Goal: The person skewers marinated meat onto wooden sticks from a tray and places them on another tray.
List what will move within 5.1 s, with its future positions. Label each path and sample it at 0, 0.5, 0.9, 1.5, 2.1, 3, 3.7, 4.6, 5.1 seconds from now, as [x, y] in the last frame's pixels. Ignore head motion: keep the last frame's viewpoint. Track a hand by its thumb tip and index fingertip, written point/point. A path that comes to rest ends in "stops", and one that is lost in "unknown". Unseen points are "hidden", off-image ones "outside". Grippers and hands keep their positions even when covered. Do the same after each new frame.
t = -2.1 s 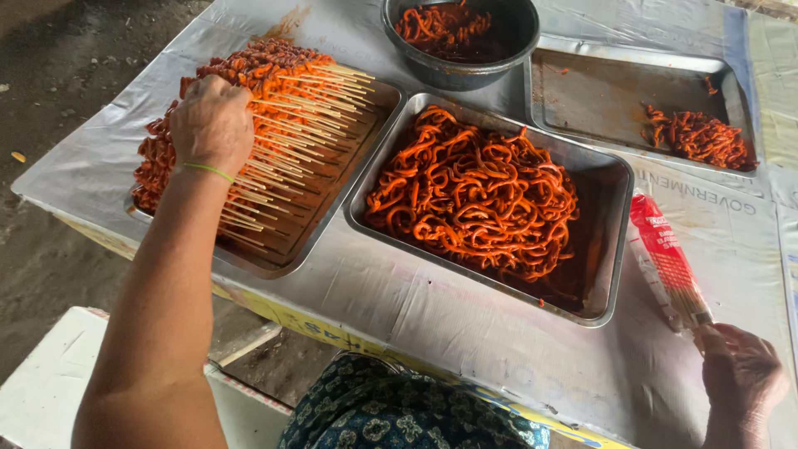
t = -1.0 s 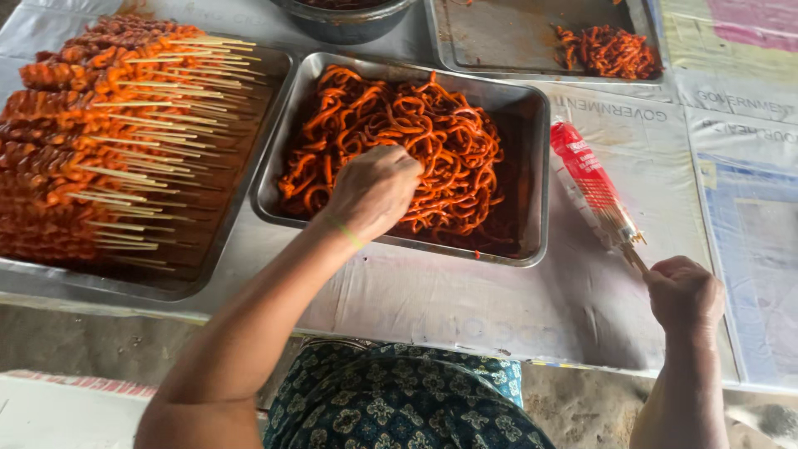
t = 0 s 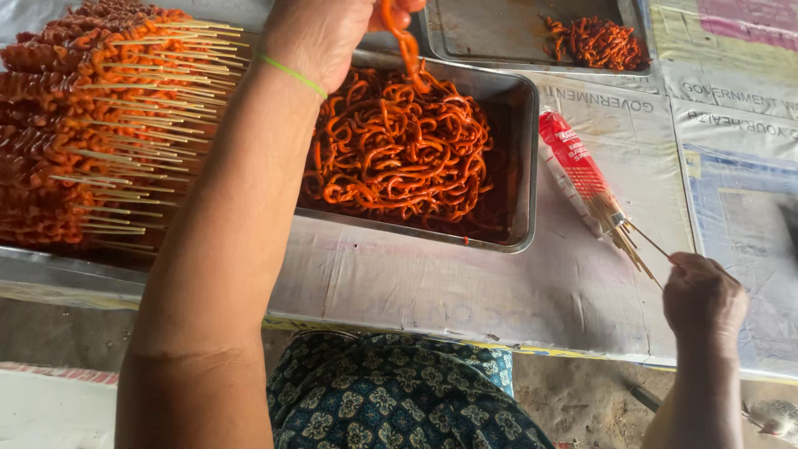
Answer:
wooden skewer: [661, 252] [715, 264] [724, 151] [579, 63] [496, 132] [470, 129] [444, 144] [439, 150] [437, 151]
marinated intestine strand: [404, 44] [349, 109] [433, 142] [391, 112] [383, 135] [380, 140] [377, 137] [375, 142] [387, 146]
left hand: outside/[406, 7] [338, 116]/[349, 113] [438, 145]/[433, 146] [391, 91]/[391, 81] [393, 124]/[394, 110] [387, 110]/[397, 102] [389, 103]/[395, 101] [388, 105]/[391, 102] [405, 117]/[409, 116]
right hand: [689, 264]/[671, 266] [723, 314]/[720, 313] [703, 235]/[698, 226] [578, 134]/[573, 132] [516, 172]/[515, 168] [502, 173]/[498, 167] [483, 183]/[479, 179] [477, 183]/[472, 183] [472, 187]/[467, 186]

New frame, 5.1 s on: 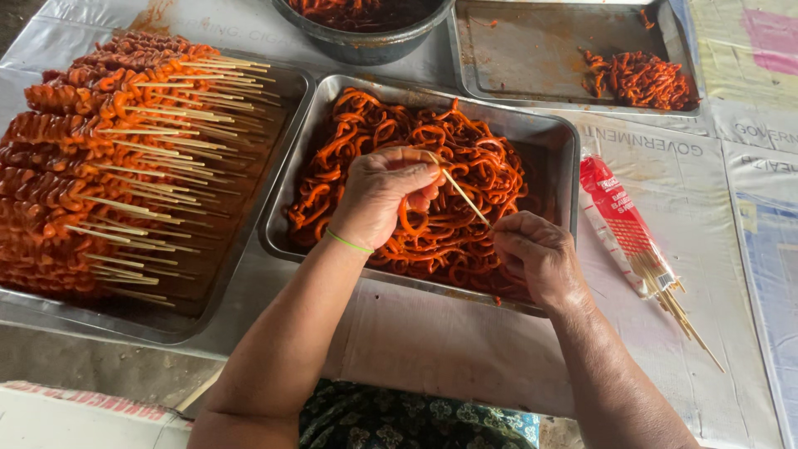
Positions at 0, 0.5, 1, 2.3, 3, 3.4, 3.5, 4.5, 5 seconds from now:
wooden skewer: [464, 195] [488, 178] [485, 188] stops
marinated intestine strand: [411, 197] [457, 179] [435, 185] [436, 185] [447, 179] [440, 180] [440, 180] [441, 176] [442, 173]
left hand: [432, 167]/[436, 164] [444, 175]/[450, 154] [430, 162]/[438, 156] stops
right hand: [503, 236]/[496, 234] [521, 224]/[518, 221] [524, 228]/[523, 220] [513, 227]/[513, 218] [521, 225]/[527, 218] [522, 225]/[529, 220] [520, 225]/[526, 220] [526, 219]/[531, 215] [521, 219]/[525, 218]

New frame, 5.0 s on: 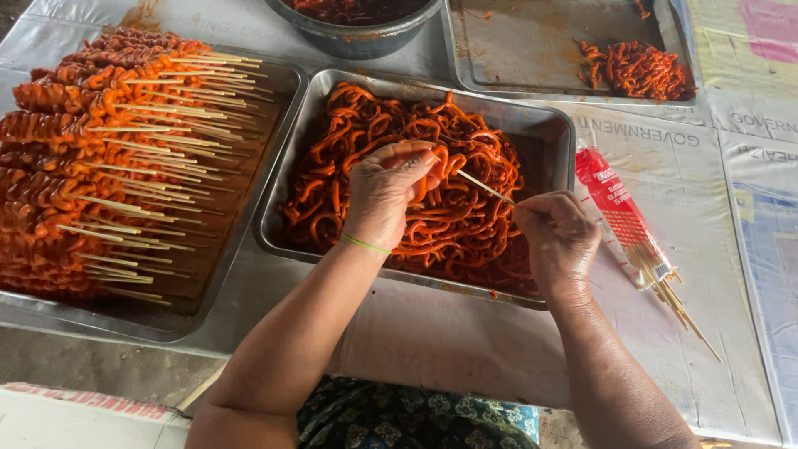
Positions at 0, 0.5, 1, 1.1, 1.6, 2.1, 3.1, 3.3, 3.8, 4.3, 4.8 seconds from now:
marinated intestine strand: [439, 166] [445, 158] [439, 161] [438, 161] [435, 163] [435, 159] [457, 162] [453, 166] [450, 163] [448, 167] [462, 157]
left hand: [427, 154]/[430, 146] [434, 164]/[440, 151] [415, 147]/[425, 140] [415, 147]/[424, 138] [419, 146]/[424, 136] [418, 146]/[421, 135] [439, 164]/[448, 161] [429, 156]/[433, 153] [417, 151]/[420, 143] [419, 153]/[425, 148] [432, 173]/[441, 162]
right hand: [519, 211]/[523, 210] [525, 212]/[526, 212] [532, 206]/[539, 205] [530, 205]/[537, 205] [523, 210]/[531, 209] [523, 209]/[529, 209] [526, 210]/[530, 211] [529, 207]/[539, 206] [525, 209]/[536, 207] [522, 211]/[530, 210] [529, 207]/[530, 202]

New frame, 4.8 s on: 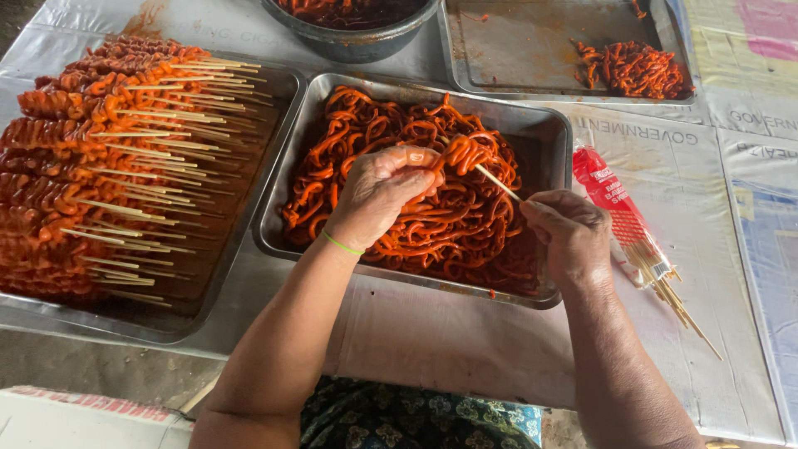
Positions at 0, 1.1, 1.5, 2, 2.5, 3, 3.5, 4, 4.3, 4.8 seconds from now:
wooden skewer: [485, 172] [472, 184] [467, 185] [464, 188] [478, 188] [487, 178] [482, 184] [490, 171] [463, 188] [459, 194]
marinated intestine strand: [458, 156] [443, 166] [444, 169] [454, 178] [459, 182] [469, 171] [461, 176] [484, 173] [461, 185] [457, 192]
left hand: [428, 172]/[437, 161] [425, 158]/[429, 147] [435, 163]/[445, 157] [465, 194]/[468, 192] [419, 156]/[428, 152] [415, 150]/[421, 143] [414, 148]/[417, 138] [450, 184]/[456, 179] [473, 203]/[472, 182] [472, 205]/[468, 189]
right hand: [526, 205]/[526, 201] [514, 212]/[522, 206] [506, 216]/[503, 214] [509, 214]/[506, 213] [519, 212]/[525, 210] [526, 206]/[533, 203] [522, 210]/[528, 207] [525, 207]/[531, 202] [503, 218]/[508, 213] [499, 222]/[506, 219]

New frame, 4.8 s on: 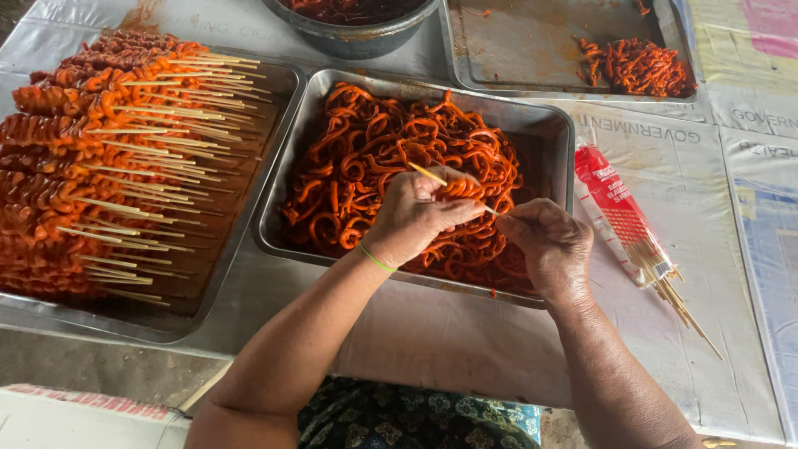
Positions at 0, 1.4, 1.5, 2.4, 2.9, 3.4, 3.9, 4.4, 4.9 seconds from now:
wooden skewer: [461, 193] [476, 185] [475, 187] [470, 181] [480, 176] [479, 180] [478, 180] [469, 184] [468, 180]
marinated intestine strand: [460, 191] [446, 177] [446, 178] [446, 168] [457, 163] [454, 166] [451, 167] [445, 169] [453, 167]
left hand: [475, 205]/[471, 188] [412, 160]/[421, 155] [413, 159]/[420, 154] [436, 154]/[438, 148] [431, 160]/[432, 155] [419, 151]/[425, 143] [427, 155]/[429, 145] [429, 153]/[433, 140] [458, 180]/[460, 165]
right hand: [502, 221]/[508, 219] [520, 215]/[528, 209] [521, 215]/[530, 209] [508, 214]/[518, 215] [524, 211]/[526, 202] [522, 213]/[529, 207] [521, 213]/[527, 209] [509, 215]/[510, 209] [508, 215]/[508, 211]

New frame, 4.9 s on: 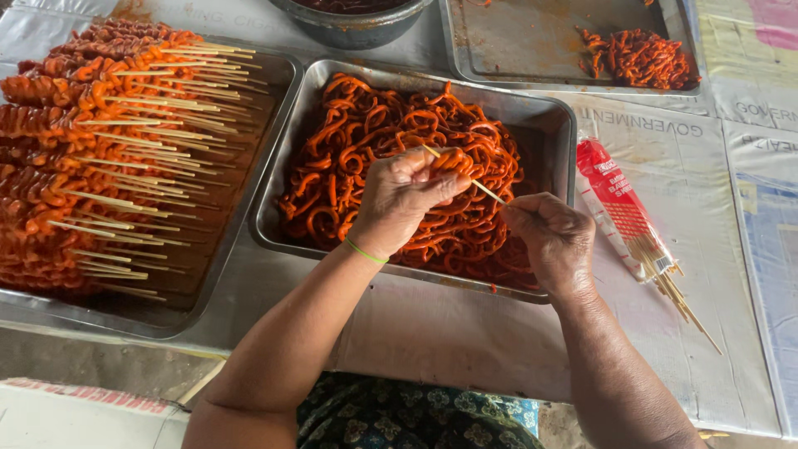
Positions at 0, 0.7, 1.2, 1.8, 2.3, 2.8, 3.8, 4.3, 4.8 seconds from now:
wooden skewer: [468, 177] [482, 179] [484, 176] [485, 178] [483, 180] [489, 173] [478, 183] [477, 173] [476, 173]
marinated intestine strand: [453, 163] [462, 167] [463, 166] [463, 166] [460, 168] [475, 162] [452, 167] [448, 157] [450, 158]
left hand: [458, 177]/[460, 162] [426, 152]/[430, 144] [417, 149]/[421, 138] [425, 157]/[430, 144] [437, 157]/[440, 147] [434, 157]/[439, 153] [428, 155]/[428, 144] [418, 148]/[419, 131] [414, 147]/[414, 131]
right hand: [508, 212]/[509, 208] [526, 206]/[529, 201] [528, 207]/[531, 202] [527, 207]/[528, 202] [522, 208]/[527, 206] [528, 205]/[535, 201] [513, 208]/[526, 206] [522, 206]/[524, 204] [525, 204]/[527, 204]

